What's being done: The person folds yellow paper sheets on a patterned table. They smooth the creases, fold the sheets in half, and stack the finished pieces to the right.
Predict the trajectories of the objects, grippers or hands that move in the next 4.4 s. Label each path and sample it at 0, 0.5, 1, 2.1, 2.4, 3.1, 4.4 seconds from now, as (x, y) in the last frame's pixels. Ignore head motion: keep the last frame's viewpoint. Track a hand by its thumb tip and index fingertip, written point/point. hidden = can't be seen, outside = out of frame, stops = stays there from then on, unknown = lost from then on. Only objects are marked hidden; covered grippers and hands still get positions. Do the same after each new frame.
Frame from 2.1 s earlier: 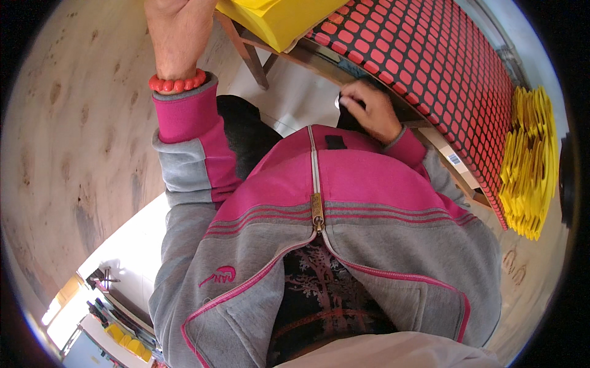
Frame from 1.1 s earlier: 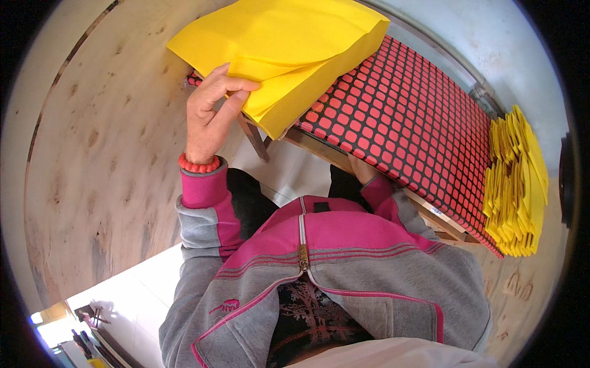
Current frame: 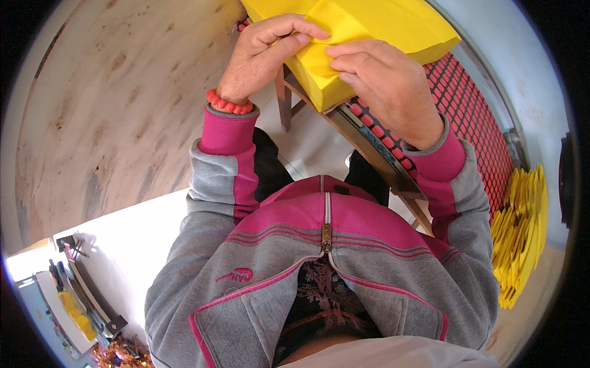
left hand: (304, 37)/(322, 38) (304, 40)/(323, 40) (305, 50)/(313, 47) (300, 56)/(305, 46) (311, 53)/(307, 47) (307, 51)/(307, 44) (306, 41)/(309, 36)
right hand: (342, 78)/(341, 63) (337, 77)/(335, 67) (339, 69)/(343, 59) (339, 67)/(345, 60) (342, 68)/(350, 54) (341, 68)/(348, 59) (339, 88)/(330, 73)

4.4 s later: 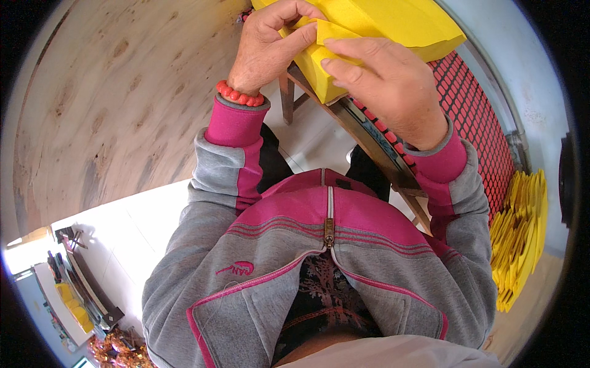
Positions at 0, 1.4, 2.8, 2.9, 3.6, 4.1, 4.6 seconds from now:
bunch of yellow paper sheets: (364, 13) (367, 17) (383, 12) (381, 12) (366, 9) stops
left hand: (310, 32)/(314, 27) (309, 38)/(321, 38) (298, 25)/(309, 23) (291, 24)/(302, 23) (317, 27)/(328, 27) (308, 30)/(324, 28) (307, 50)/(316, 42)
right hand: (344, 79)/(334, 63) (331, 63)/(339, 54) (348, 174)/(355, 166) (343, 185)/(351, 173) (365, 76)/(361, 55) (347, 66)/(347, 57) (346, 60)/(351, 51)

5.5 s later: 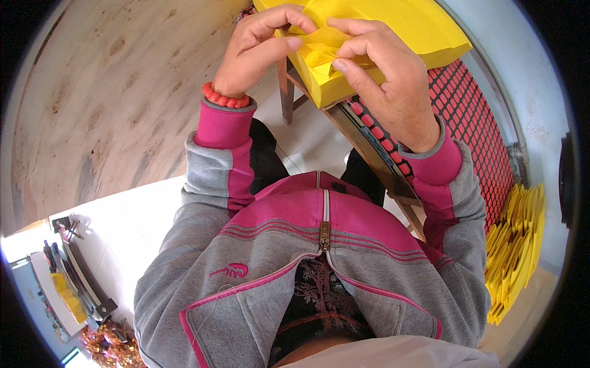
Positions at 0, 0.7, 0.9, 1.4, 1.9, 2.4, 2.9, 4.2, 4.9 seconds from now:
left hand: (295, 40)/(301, 31) (299, 38)/(302, 29) (294, 42)/(299, 29) (300, 37)/(303, 26) (297, 33)/(298, 28) (291, 49)/(311, 42) (303, 48)/(305, 41) (310, 40)/(324, 37) (312, 33)/(328, 35)
right hand: (342, 63)/(348, 53) (342, 61)/(346, 53) (343, 62)/(347, 53) (342, 61)/(350, 48) (344, 61)/(348, 52) (341, 62)/(346, 53) (343, 56)/(351, 40) (374, 140)/(382, 134) (356, 87)/(351, 71)

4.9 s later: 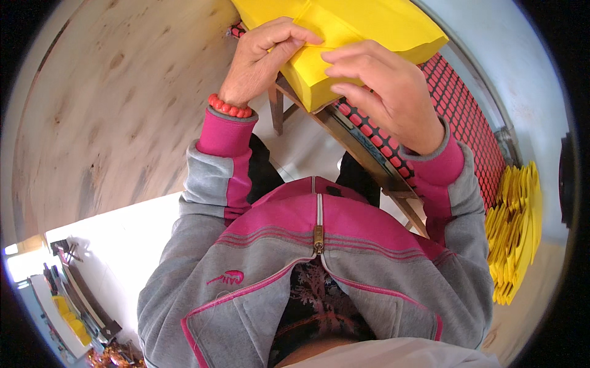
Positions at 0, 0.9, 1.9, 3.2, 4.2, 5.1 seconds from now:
bunch of yellow paper sheets: (343, 20) (342, 23) (342, 18) (339, 20) (338, 21) (309, 68)
left hand: (298, 42)/(313, 43) (283, 62)/(303, 47) (298, 47)/(297, 49) (282, 57)/(294, 48) (290, 53)/(292, 52) (294, 35)/(292, 31)
right hand: (341, 87)/(336, 72) (323, 71)/(326, 61) (323, 71)/(326, 62) (320, 69)/(329, 60) (322, 70)/(330, 57) (352, 175)/(349, 169)

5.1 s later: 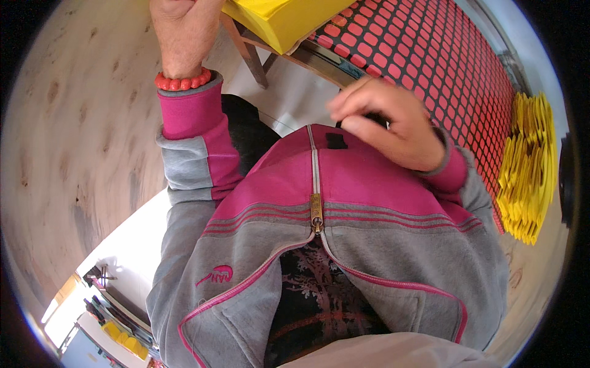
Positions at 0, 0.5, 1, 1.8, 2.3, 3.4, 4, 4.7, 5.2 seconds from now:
bunch of yellow paper sheets: (263, 4) outside outside outside outside outside outside outside outside
left hand: outside outside outside outside (233, 2)/outside outside outside stops
right hand: (352, 118)/(347, 112) (369, 70)/(378, 61) (345, 118)/(346, 108) (284, 1)/outside outside outside outside outside outside

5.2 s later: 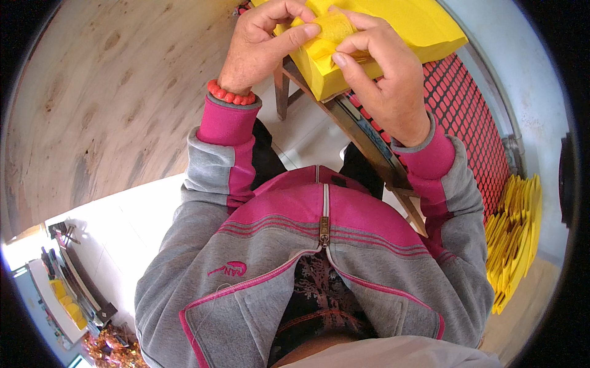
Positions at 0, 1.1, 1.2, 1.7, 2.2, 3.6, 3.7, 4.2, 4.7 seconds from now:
bunch of yellow paper sheets: (360, 8) (353, 25) (362, 21) (370, 17) (360, 10) (357, 9) (349, 13) (360, 11) (360, 12)
left hand: (303, 30)/(302, 22) (299, 13)/(295, 7) (300, 20)/(299, 14) (316, 29)/(337, 30) (306, 26)/(328, 28) (304, 41)/(308, 31) (307, 37)/(309, 30) (308, 33)/(309, 28) (303, 45)/(308, 31)
right hand: (339, 57)/(346, 46) (372, 124)/(384, 113) (372, 128)/(383, 118) (357, 115)/(358, 100) (337, 62)/(341, 51) (344, 55)/(352, 49) stops

